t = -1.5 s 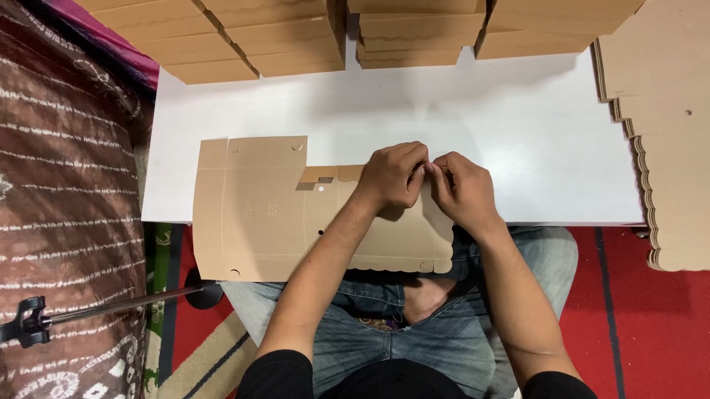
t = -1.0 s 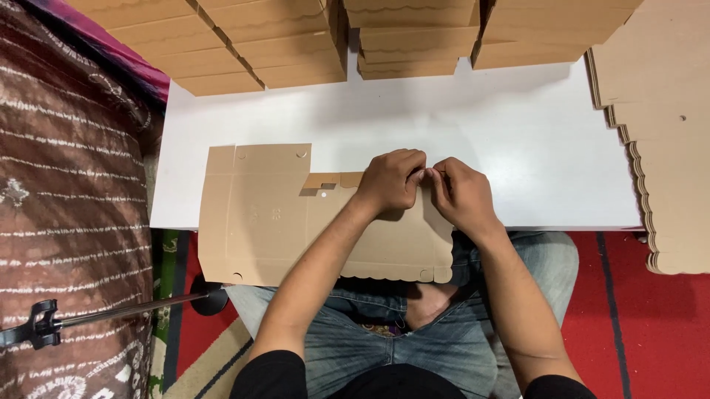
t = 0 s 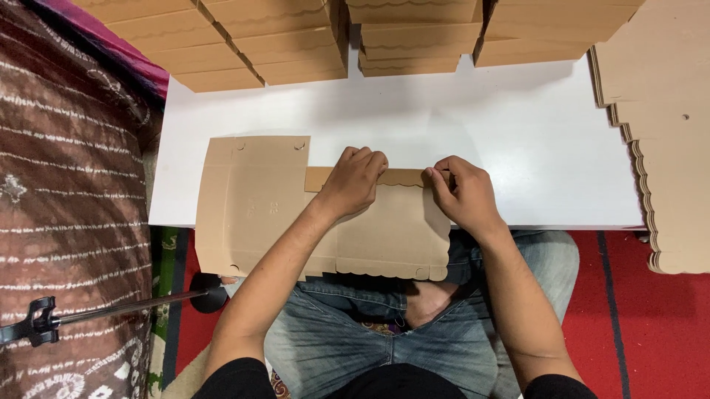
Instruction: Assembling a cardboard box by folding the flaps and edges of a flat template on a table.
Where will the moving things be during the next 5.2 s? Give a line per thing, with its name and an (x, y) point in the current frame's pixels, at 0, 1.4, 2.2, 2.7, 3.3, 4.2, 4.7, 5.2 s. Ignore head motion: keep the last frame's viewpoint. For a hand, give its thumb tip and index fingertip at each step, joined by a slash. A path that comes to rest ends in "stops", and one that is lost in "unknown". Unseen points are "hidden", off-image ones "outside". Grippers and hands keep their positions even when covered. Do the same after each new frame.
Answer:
flat brown cardboard box template: (324, 216) (333, 220) (352, 225) (354, 225) (354, 226) (356, 229) (356, 229) (354, 217)
left hand: (378, 170)/(380, 174) (403, 184)/(398, 188) (412, 176)/(410, 178) (413, 177)/(413, 175) (410, 173)/(410, 171) (416, 184)/(410, 168) (414, 204)/(404, 186) (405, 192)/(399, 173)
right hand: (431, 170)/(435, 173) (429, 191)/(425, 189) (431, 190)/(424, 177) (423, 200)/(419, 180) (419, 198)/(417, 186) (428, 194)/(431, 181) (425, 193)/(428, 181) (418, 185)/(419, 168)

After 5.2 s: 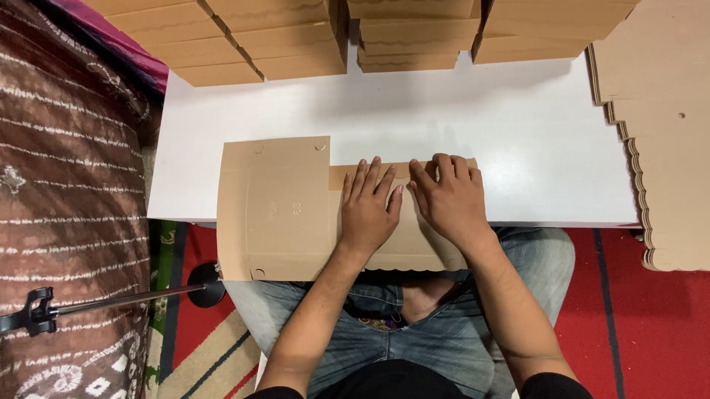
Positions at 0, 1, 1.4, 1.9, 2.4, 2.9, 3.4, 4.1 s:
left hand: (401, 188)/(395, 169) (401, 191)/(394, 164) (400, 189)/(393, 164) (388, 187)/(379, 165) (384, 186)/(370, 165) (401, 190)/(388, 166) (408, 192)/(400, 165) (410, 197)/(402, 162)
right hand: (414, 181)/(415, 164) (410, 181)/(411, 166) (426, 172)/(428, 159) (433, 172)/(438, 158) (425, 179)/(437, 154) (414, 186)/(414, 162) (412, 186)/(410, 164) (412, 186)/(407, 165)

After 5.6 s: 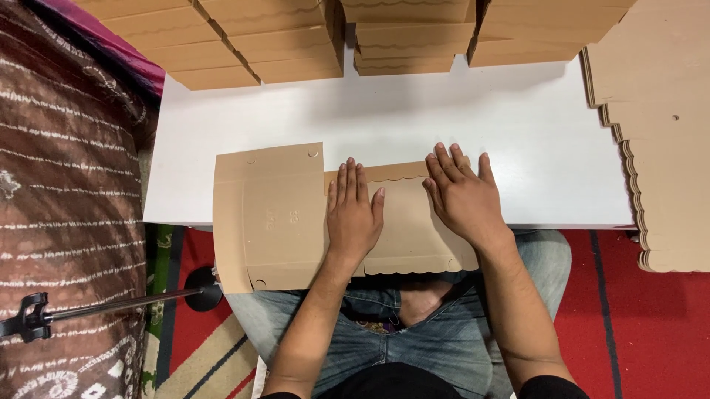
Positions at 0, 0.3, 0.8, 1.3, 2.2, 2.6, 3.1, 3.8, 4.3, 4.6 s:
flat brown cardboard box template: (346, 218) (347, 218) (348, 218) (347, 219) (368, 219) stops
left hand: (381, 191)/(360, 168) (373, 191)/(347, 169) (360, 191)/(331, 173) (350, 194)/(323, 174) (377, 193)/(350, 171) (381, 194)/(362, 172) (384, 197)/(377, 170) (389, 199)/(381, 171) stops
right hand: (425, 180)/(428, 158) (426, 180)/(429, 157) (426, 180)/(429, 157) (430, 181)/(431, 158) (408, 196)/(418, 167) (392, 201)/(391, 172) stops

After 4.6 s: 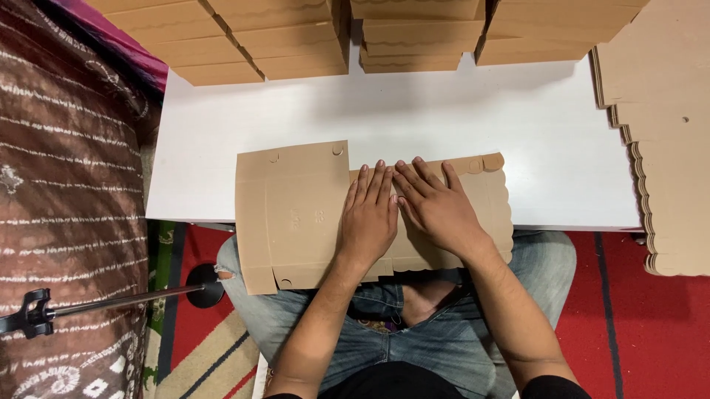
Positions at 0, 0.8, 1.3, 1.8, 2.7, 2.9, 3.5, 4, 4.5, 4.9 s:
left hand: (394, 200)/(390, 170) (394, 200)/(390, 171) (394, 200)/(390, 170) (394, 199)/(389, 171) (394, 199)/(390, 171) (395, 199)/(390, 171) (394, 199)/(390, 171) (399, 199)/(391, 171) (426, 198)/(400, 168) (434, 199)/(414, 163)
right hand: (400, 200)/(392, 174) (400, 199)/(392, 173) (402, 200)/(396, 175) (426, 193)/(427, 170) (442, 185)/(440, 169) (442, 183)/(440, 169) (445, 177)/(446, 156) (441, 180)/(438, 157) (426, 185)/(422, 166) (427, 187)/(420, 165)

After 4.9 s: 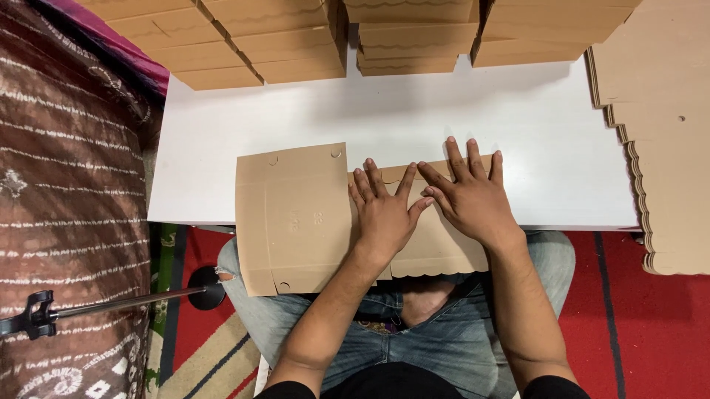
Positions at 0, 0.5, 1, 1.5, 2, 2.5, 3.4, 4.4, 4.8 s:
flat brown cardboard box template: (373, 221) (372, 220) (372, 221) (372, 220) (365, 219) (362, 219) (331, 217) stops
left hand: (432, 199)/(411, 164) (434, 199)/(413, 162) (423, 199)/(400, 167) (404, 201)/(380, 172) (393, 198)/(373, 171) (373, 191)/(366, 170) (339, 188)/(339, 168) (367, 186)/(334, 168) (371, 189)/(343, 171)
right hand: (425, 187)/(418, 166) (427, 184)/(422, 165) (442, 178)/(438, 159) (451, 177)/(456, 152) (444, 181)/(454, 151) (450, 179)/(459, 151) (442, 184)/(441, 160) (439, 182)/(436, 161) (438, 181)/(435, 160)

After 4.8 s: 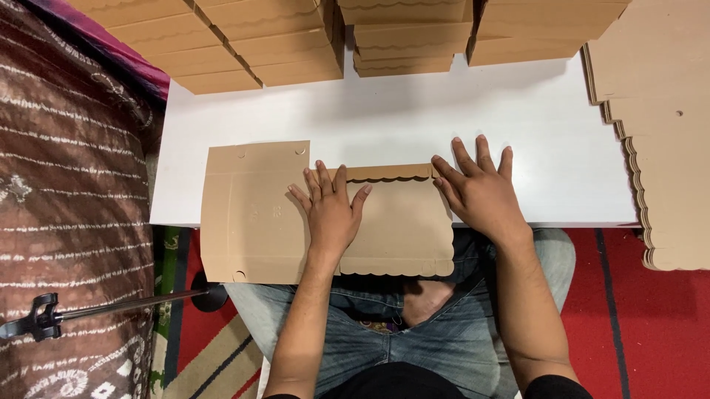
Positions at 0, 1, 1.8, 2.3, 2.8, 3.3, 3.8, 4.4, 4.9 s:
flat brown cardboard box template: (328, 217) (333, 219) (352, 227) (353, 227) (364, 227) (369, 233) (374, 235) (356, 227) (353, 225)
left hand: (369, 189)/(341, 171) (386, 196)/(354, 166) (412, 206)/(391, 174) (410, 206)/(392, 174) (414, 214)/(396, 183) (425, 217)/(405, 185) (418, 211)/(404, 184) (398, 214)/(395, 186) (397, 210)/(395, 183)
right hand: (436, 179)/(432, 159) (433, 182)/(432, 167) (423, 201)/(424, 182) (414, 197)/(412, 181) (424, 193)/(422, 178) (439, 183)/(438, 173) (429, 183)/(427, 171) (433, 188)/(430, 180) (440, 187)/(442, 179)

